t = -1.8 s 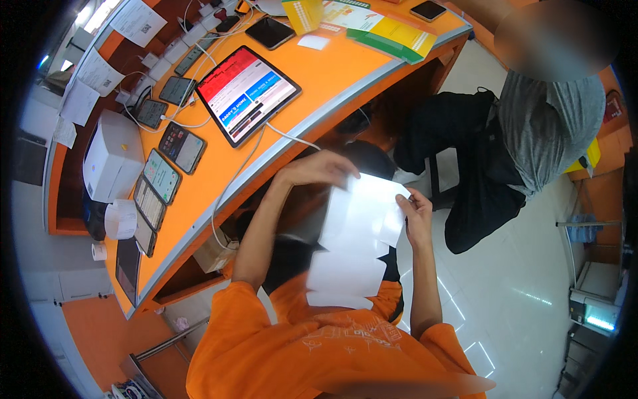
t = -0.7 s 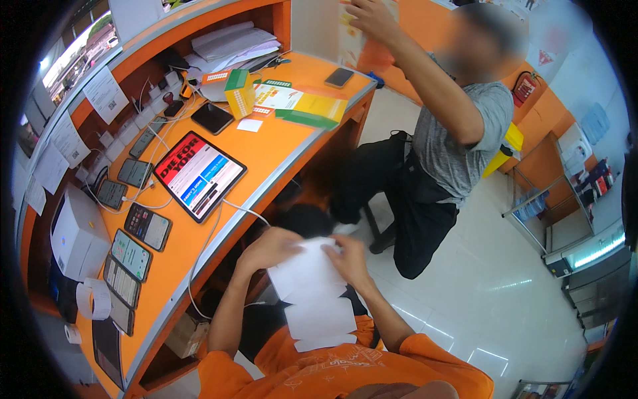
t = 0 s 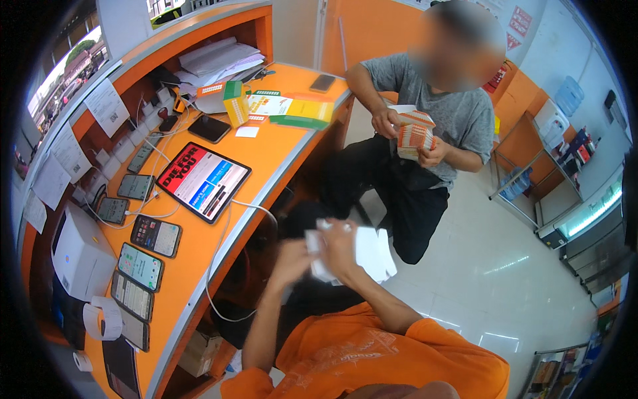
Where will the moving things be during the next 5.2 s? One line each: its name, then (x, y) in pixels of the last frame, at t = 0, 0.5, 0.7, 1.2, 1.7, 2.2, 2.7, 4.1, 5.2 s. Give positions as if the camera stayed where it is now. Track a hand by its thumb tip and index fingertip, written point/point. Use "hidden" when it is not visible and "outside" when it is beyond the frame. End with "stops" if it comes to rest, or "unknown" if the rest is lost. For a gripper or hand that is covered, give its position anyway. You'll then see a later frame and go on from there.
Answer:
flat die-cut food box blank, white inside: (359, 254) (350, 251) (350, 258) (331, 272) (338, 264) (325, 256) (320, 273) (327, 269) (319, 276)
left hand: (317, 255)/(318, 245) (305, 277)/(304, 265) (301, 280)/(300, 265) (288, 277)/(289, 262) (278, 249)/(282, 242) (300, 271)/(298, 264) (303, 281)/(299, 278) (310, 276)/(304, 275) (302, 286)/(296, 291)
right hand: (321, 236)/(319, 230) (309, 278)/(300, 266) (306, 270)/(301, 262) (345, 254)/(338, 237) (351, 251)/(348, 240) (342, 249)/(341, 243) (339, 269)/(340, 262) (349, 266)/(349, 262) (342, 274)/(345, 268)

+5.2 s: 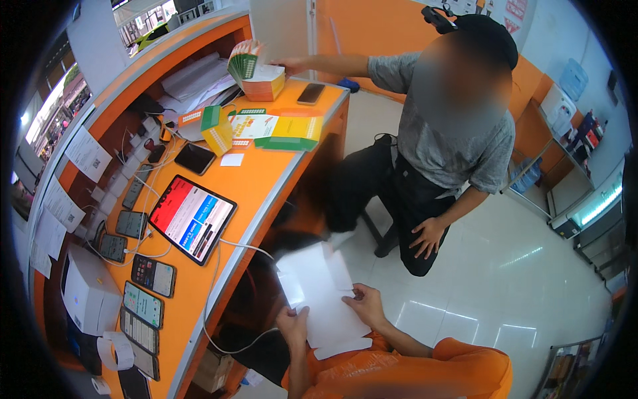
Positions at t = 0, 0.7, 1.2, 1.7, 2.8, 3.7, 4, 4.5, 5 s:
flat die-cut food box blank, white inside: (321, 299) (317, 293) (324, 292) (326, 293) (333, 293) (323, 289) stops
left hand: (305, 309)/(299, 315) (316, 305)/(313, 303) (308, 302)/(308, 300) (317, 303)/(315, 299) (325, 303)/(323, 301) (327, 308)/(329, 306) (315, 300)/(316, 297) (324, 321)/(313, 312) (317, 323)/(304, 314)
right hand: (344, 298)/(347, 291) (341, 302)/(342, 293) (346, 291)/(346, 284) (345, 286)/(349, 278) (349, 285)/(354, 277) (344, 297)/(338, 287) (346, 280)/(346, 277) (353, 295)/(353, 283) (355, 308)/(357, 301)

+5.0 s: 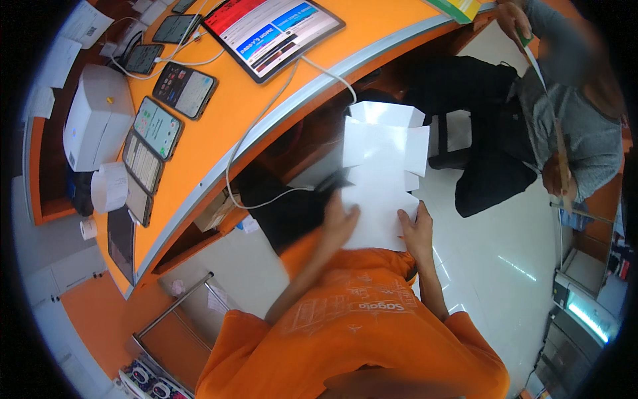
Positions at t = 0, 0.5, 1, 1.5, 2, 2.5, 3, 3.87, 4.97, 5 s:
flat die-cut food box blank, white inside: (383, 175) (375, 172) (373, 167) (375, 169) (381, 174) (393, 174) (390, 172) (370, 162) stops
left hand: (355, 205)/(346, 187) (347, 209)/(342, 204) (354, 200)/(348, 198) (357, 200)/(351, 190) (367, 211)/(367, 199) (394, 221)/(389, 195) (378, 214)/(377, 197) (345, 223)/(346, 219) (345, 229)/(338, 220) (344, 228)/(339, 220)
right hand: (402, 211)/(407, 204) (400, 210)/(402, 204) (391, 215)/(395, 208) (399, 209)/(400, 203) (412, 205)/(413, 198) (415, 199)/(420, 197) (412, 195)/(419, 201) (404, 193)/(402, 194) (397, 234)/(399, 235) (397, 233)/(397, 233)

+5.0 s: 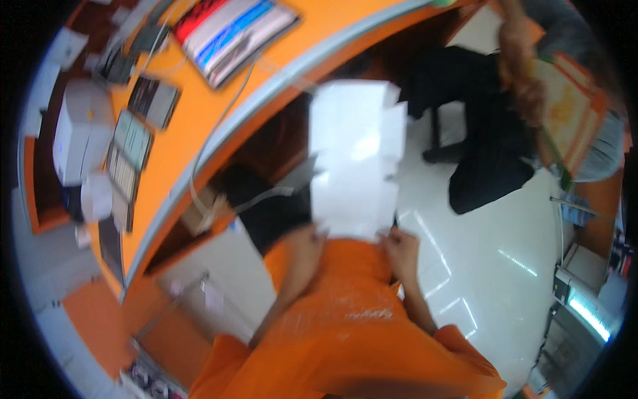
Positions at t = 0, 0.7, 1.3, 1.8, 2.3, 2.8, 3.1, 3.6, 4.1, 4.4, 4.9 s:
left hand: (325, 231)/(320, 222) (323, 224)/(316, 214) (320, 224)/(316, 214) (317, 223)/(314, 215) (324, 225)/(312, 219) (342, 227)/(333, 206) (338, 230)/(316, 212) (355, 232)/(350, 218) (364, 238)/(364, 234) (365, 237)/(367, 235) (365, 233)/(365, 225)
right hand: (381, 236)/(382, 235) (370, 229)/(370, 225) (365, 238)/(369, 221) (365, 230)/(368, 224) (367, 241)/(373, 239) (371, 241)/(373, 239) (376, 238)/(377, 235) (402, 227)/(403, 220) (407, 227)/(413, 221) (394, 226)/(401, 222) (392, 229)/(406, 221)

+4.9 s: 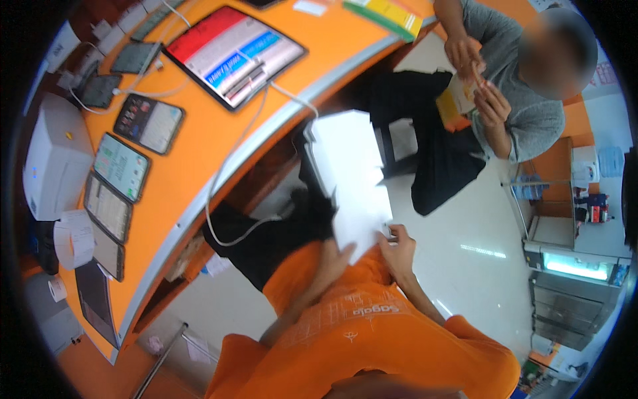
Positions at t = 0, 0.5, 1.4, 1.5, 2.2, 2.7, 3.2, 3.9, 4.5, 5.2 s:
flat die-cut food box blank, white inside: (351, 182) (395, 161) (371, 9) (369, 5) outside outside stops
flat die-cut food box blank, white inside: hidden hidden hidden hidden hidden hidden (387, 2) (360, 136) (332, 217) (338, 216)
left hand: (354, 245)/(352, 239) (372, 238)/(369, 223) (404, 93)/(401, 91) (388, 126)/(388, 120) (349, 192)/(354, 185) (350, 192)/(355, 186) (364, 212)/(368, 206) (306, 144)/(324, 118) (303, 200)/(310, 185) (316, 212)/(311, 192)
right hand: (378, 235)/(387, 226) (413, 223)/(413, 213) (423, 32)/(421, 39) (420, 29)/(419, 36) (383, 26)/(387, 10) (383, 21)/(385, 18) (397, 13)/(395, 10) (394, 227)/(388, 211) (342, 226)/(349, 195) (342, 193)/(345, 172)

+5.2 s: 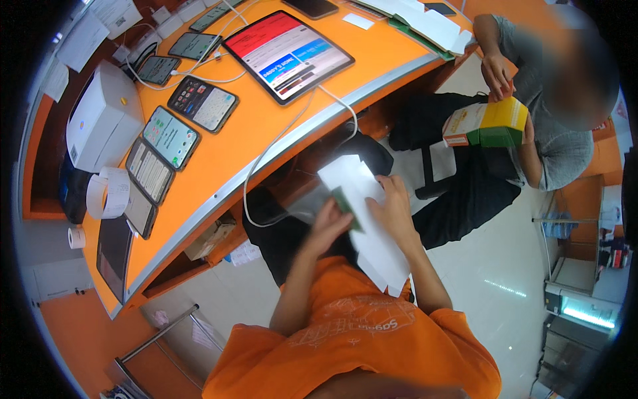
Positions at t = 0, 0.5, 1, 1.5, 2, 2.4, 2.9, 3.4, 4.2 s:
flat die-cut food box blank, white inside: (367, 221) (358, 222) (356, 220) (372, 219) (371, 221) (372, 220) (370, 225) (367, 227) (380, 230)
left hand: (346, 214)/(345, 195) (346, 202)/(352, 200) (358, 206)/(359, 205) (372, 196)/(369, 190) (352, 189)/(348, 173) (350, 190)/(349, 178) (352, 194)/(361, 179) (351, 195)/(350, 170) (365, 209)/(367, 199)
right hand: (373, 199)/(379, 180) (359, 216)/(358, 198) (368, 201)/(372, 189) (388, 190)/(388, 178) (392, 192)/(408, 173) (399, 192)/(414, 176) (395, 191)/(398, 183) (392, 192)/(400, 175) (411, 198)/(416, 179)

